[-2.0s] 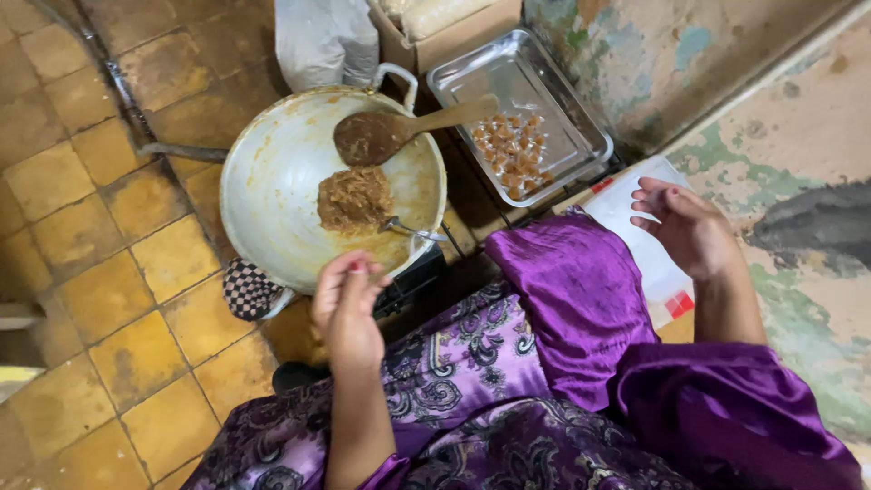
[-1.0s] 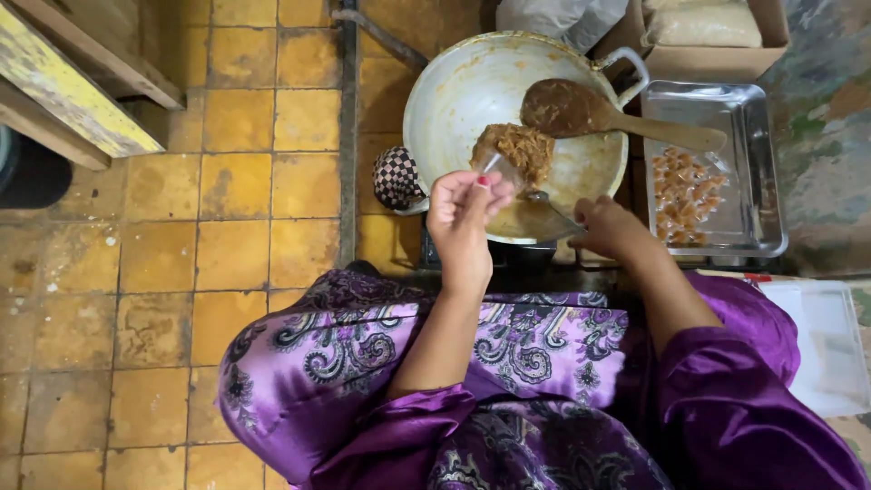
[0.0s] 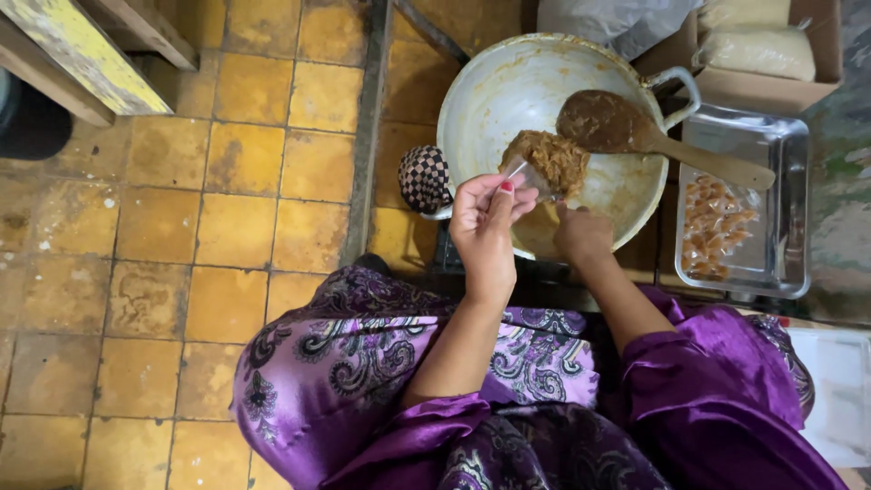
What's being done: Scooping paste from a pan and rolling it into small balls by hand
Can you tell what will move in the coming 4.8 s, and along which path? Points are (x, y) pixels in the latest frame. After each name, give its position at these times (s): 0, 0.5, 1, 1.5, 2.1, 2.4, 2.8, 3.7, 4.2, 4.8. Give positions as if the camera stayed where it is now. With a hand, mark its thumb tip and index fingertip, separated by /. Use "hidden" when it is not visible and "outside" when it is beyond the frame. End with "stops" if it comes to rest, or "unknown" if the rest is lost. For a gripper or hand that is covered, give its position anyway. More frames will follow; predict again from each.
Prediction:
small clear plastic wrapper: (527, 178) (534, 184) (539, 185) (542, 188) (540, 186) (544, 187) (543, 188) (541, 187) (538, 190) (532, 178)
left hand: (507, 186)/(503, 179) (513, 191)/(510, 182) (519, 191)/(516, 183) (522, 190)/(519, 184) (520, 190)/(518, 184) (519, 192)/(517, 185) (519, 192)/(516, 185) (520, 190)/(517, 184) (528, 194)/(528, 183) (509, 195)/(511, 167)
right hand: (563, 224)/(559, 208) (574, 222)/(567, 204) (568, 225)/(564, 220) (573, 220)/(560, 213) (578, 226)/(560, 210) (576, 227)/(560, 213) (583, 228)/(565, 207) (588, 230)/(579, 227) (570, 234)/(566, 219) (579, 220)/(565, 207)

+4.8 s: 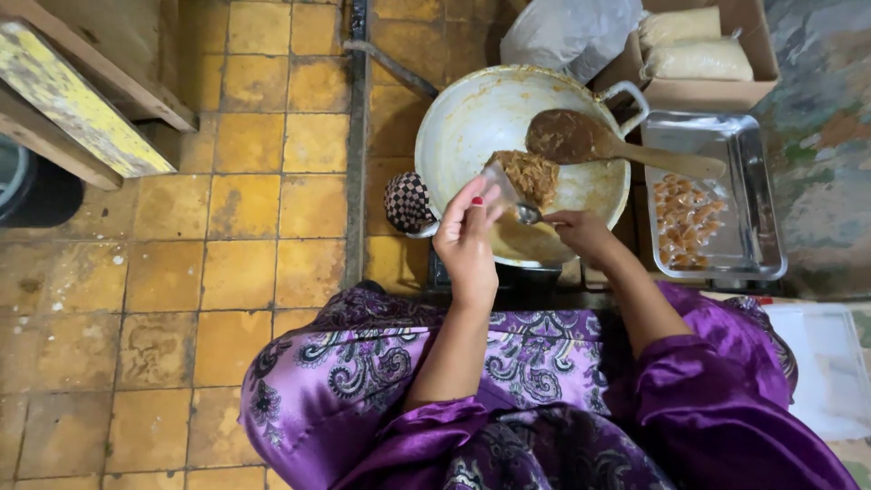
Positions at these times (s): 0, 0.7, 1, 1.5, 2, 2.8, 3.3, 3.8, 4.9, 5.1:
small metal spoon: (536, 216) (501, 227) (502, 223) (567, 192) (544, 210) (552, 218) (588, 187) (558, 229) hidden hidden
small clear plastic wrapper: (499, 188) (484, 195) (480, 194) (501, 189) (509, 201) (514, 203) (519, 203) (530, 208) (560, 236) (567, 239)
small ball of brown paste: hidden hidden hidden hidden (516, 200) (521, 205) (517, 205) (528, 206) (562, 234) (565, 236)
left hand: (481, 205)/(480, 180) (468, 209)/(460, 180) (462, 206)/(454, 180) (504, 210)/(487, 182) (518, 218)/(497, 181) (516, 221)/(496, 186) (511, 220)/(487, 185) (506, 209)/(499, 186) (564, 246)/(563, 213) (568, 248)/(566, 219)
right hand: (559, 228)/(544, 217) (513, 244)/(513, 237) (531, 232)/(513, 226) (584, 220)/(574, 201) (562, 235)/(555, 215) (564, 241)/(557, 223) (598, 216)/(596, 192) (566, 226)/(561, 217) (590, 243)/(574, 203) (601, 255)/(597, 221)

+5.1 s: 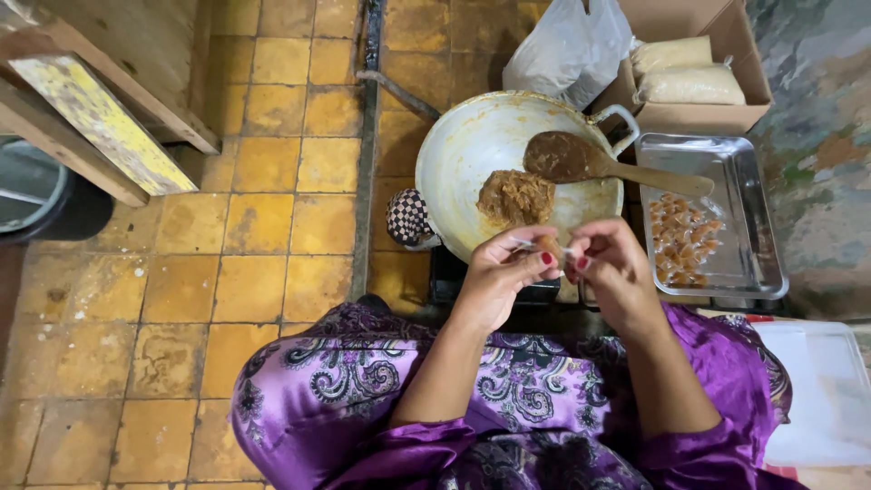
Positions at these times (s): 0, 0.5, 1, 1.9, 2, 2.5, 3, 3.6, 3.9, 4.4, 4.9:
small clear plastic wrapper: (550, 248) (554, 258) (579, 276) (578, 273) (578, 274) (556, 270) (570, 276) (567, 269) (563, 263) stops
small ball of brown paste: (548, 245) (551, 253) (579, 276) hidden hidden hidden (569, 277) (567, 270) (563, 263) stops
left hand: (550, 256)/(550, 230) (557, 266)/(555, 243) (563, 278)/(570, 261) (576, 279)/(577, 259) (577, 282)/(577, 264) (541, 250)/(562, 245) (557, 265)/(567, 259) (559, 263)/(563, 254) (549, 256)/(551, 247) (550, 257)/(553, 244) (561, 265)/(559, 253)
right hand: (581, 262)/(578, 231) (576, 275)/(581, 271) (597, 285)/(566, 233) (584, 270)/(544, 226) (583, 272)/(539, 226) (571, 266)/(578, 263) (582, 263)/(578, 265) (580, 255)/(580, 259) (576, 277)/(580, 249) (572, 266)/(574, 251) (573, 269)/(576, 259)

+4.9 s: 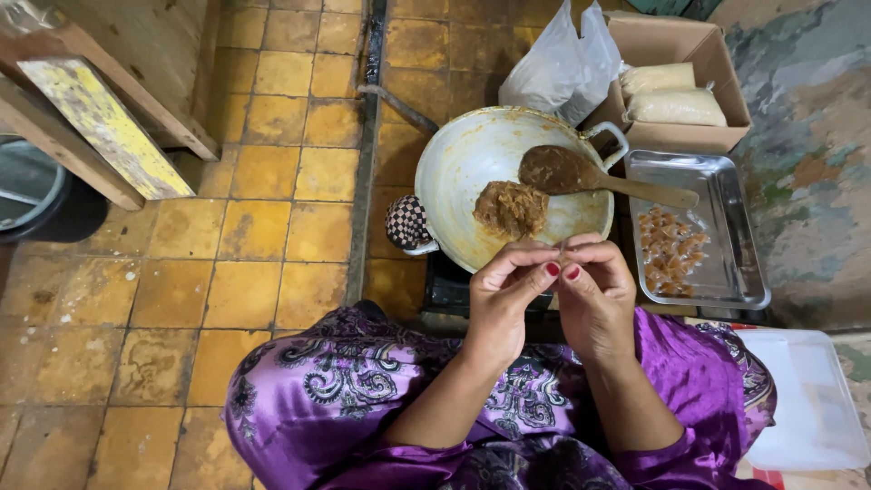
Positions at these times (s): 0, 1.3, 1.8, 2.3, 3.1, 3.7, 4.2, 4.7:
small clear plastic wrapper: (562, 257) (566, 261) (567, 264) (562, 270) (567, 269) (568, 267) (533, 240) (591, 258)
small ball of brown paste: (562, 259) hidden hidden (564, 271) hidden hidden (533, 241) (591, 258)
left hand: (556, 263)/(555, 252) (562, 268)/(560, 253) (563, 271)/(562, 258) (542, 258)/(549, 250) (563, 276)/(562, 264) (561, 270)/(561, 261) (528, 254)/(530, 250) (547, 256)/(549, 236)
right hand: (568, 267)/(570, 258) (574, 265)/(571, 262) (576, 273)/(569, 265) (581, 261)/(575, 255) (571, 276)/(567, 272) (572, 272)/(566, 269) (595, 253)/(583, 240) (610, 242)/(584, 237)

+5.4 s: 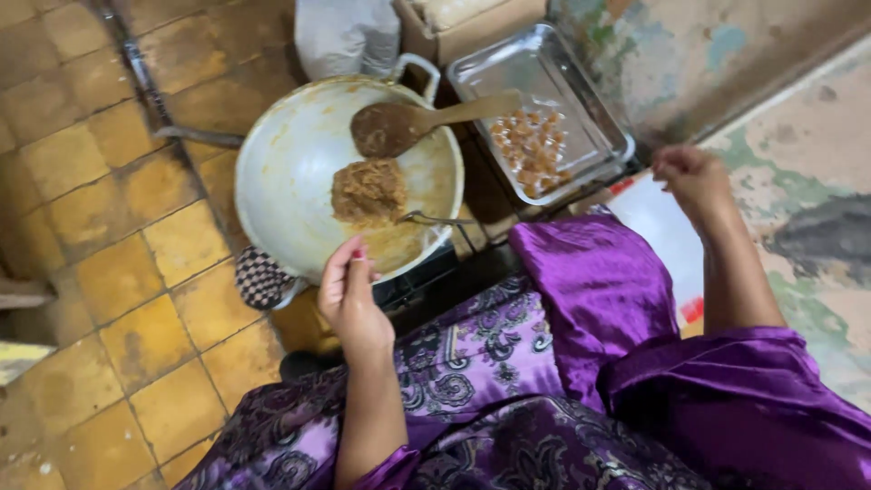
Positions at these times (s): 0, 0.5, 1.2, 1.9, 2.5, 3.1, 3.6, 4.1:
small metal spoon: (435, 219) (435, 219) (435, 219) (435, 219) (429, 220) (409, 221) (402, 213) (400, 215)
small clear plastic wrapper: hidden hidden (666, 239) (448, 253) (308, 246) stops
left hand: (360, 258)/(356, 241) (360, 258)/(357, 244) (362, 257)/(360, 242) (431, 255)/(426, 238) (285, 257)/(289, 254) (286, 258)/(295, 255) (287, 258)/(294, 254) (287, 260)/(287, 254)
right hand: (658, 170)/(653, 163) (646, 236)/(656, 216) (685, 215)/(683, 209) (455, 247)/(455, 246) (452, 226)/(454, 213) (427, 222)/(426, 217) (413, 225)/(401, 212) (414, 227)/(405, 222)

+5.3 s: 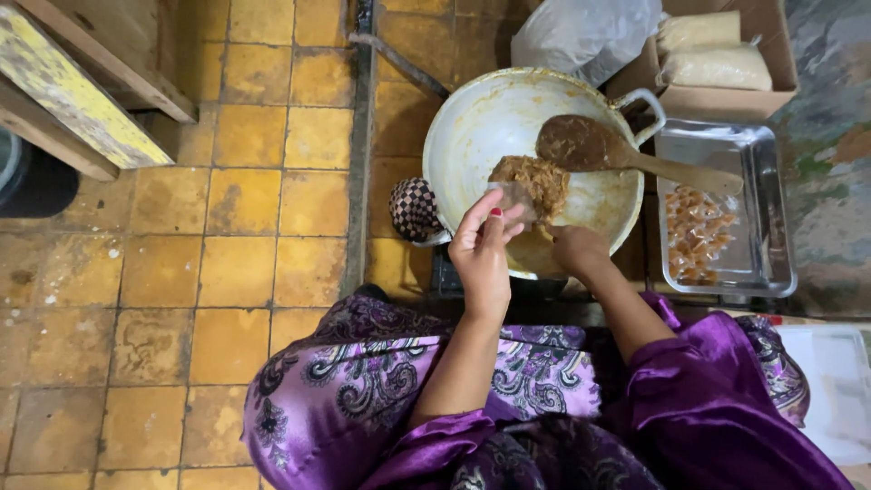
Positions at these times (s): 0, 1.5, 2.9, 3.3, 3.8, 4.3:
right hand: (558, 236)/(546, 228) (555, 235)/(545, 233) (562, 233)/(548, 227) (571, 237)/(556, 231) (567, 244)/(552, 238) (538, 254)/(531, 237)

